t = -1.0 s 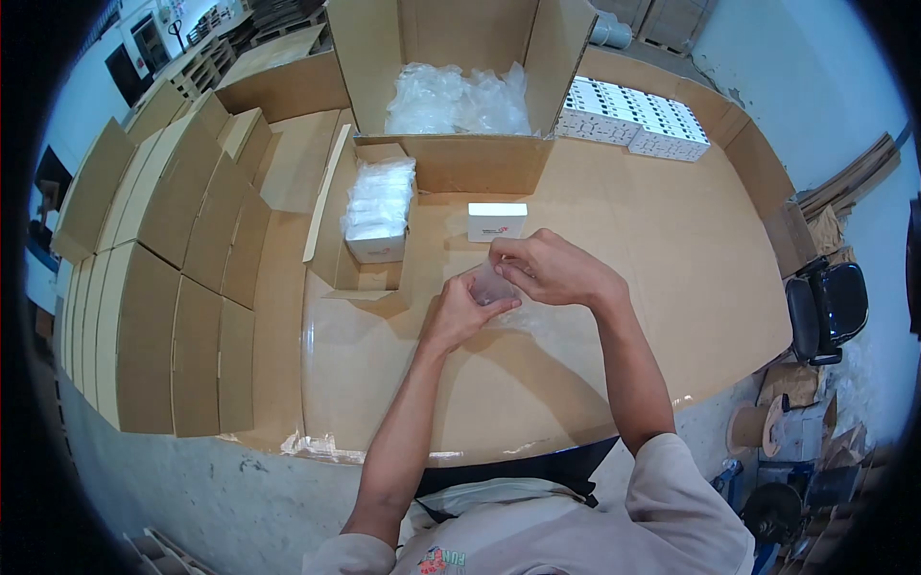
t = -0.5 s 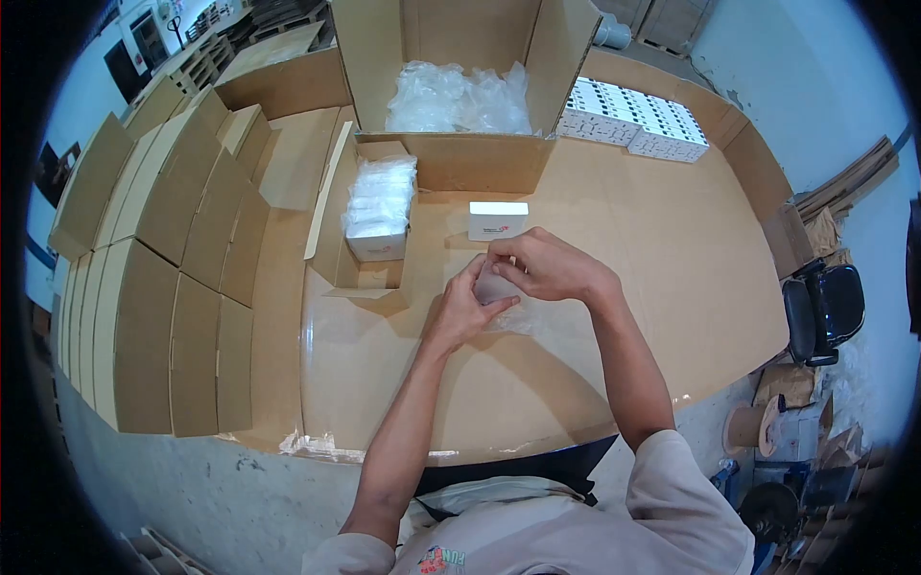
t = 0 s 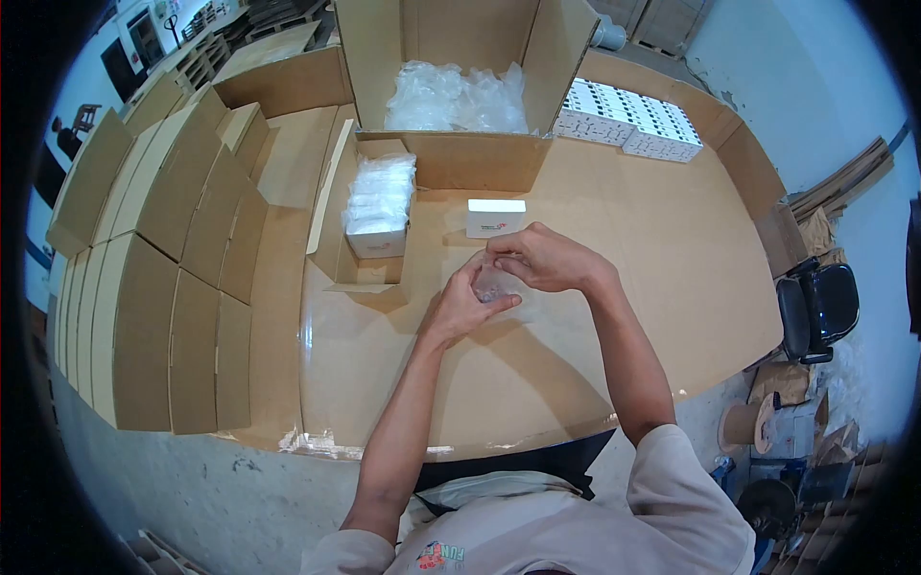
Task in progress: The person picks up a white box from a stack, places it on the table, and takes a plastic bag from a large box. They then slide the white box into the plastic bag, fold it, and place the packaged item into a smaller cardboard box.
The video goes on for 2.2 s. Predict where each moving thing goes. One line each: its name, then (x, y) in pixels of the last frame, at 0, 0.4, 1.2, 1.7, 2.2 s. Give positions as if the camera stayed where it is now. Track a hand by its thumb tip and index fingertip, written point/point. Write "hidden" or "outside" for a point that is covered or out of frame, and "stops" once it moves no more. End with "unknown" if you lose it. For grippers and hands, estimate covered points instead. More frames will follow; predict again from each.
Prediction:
small white box with red logo: (495, 217) (495, 217) (493, 217) (533, 195) (517, 210)
left hand: (516, 300)/(503, 266) (516, 299)/(508, 289) (512, 295)/(502, 272) (508, 289)/(495, 265) (506, 286)/(491, 263)
right hand: (502, 264)/(493, 262) (503, 243)/(489, 234) (520, 222)/(523, 200) (566, 216)/(579, 209) (549, 228)/(565, 218)

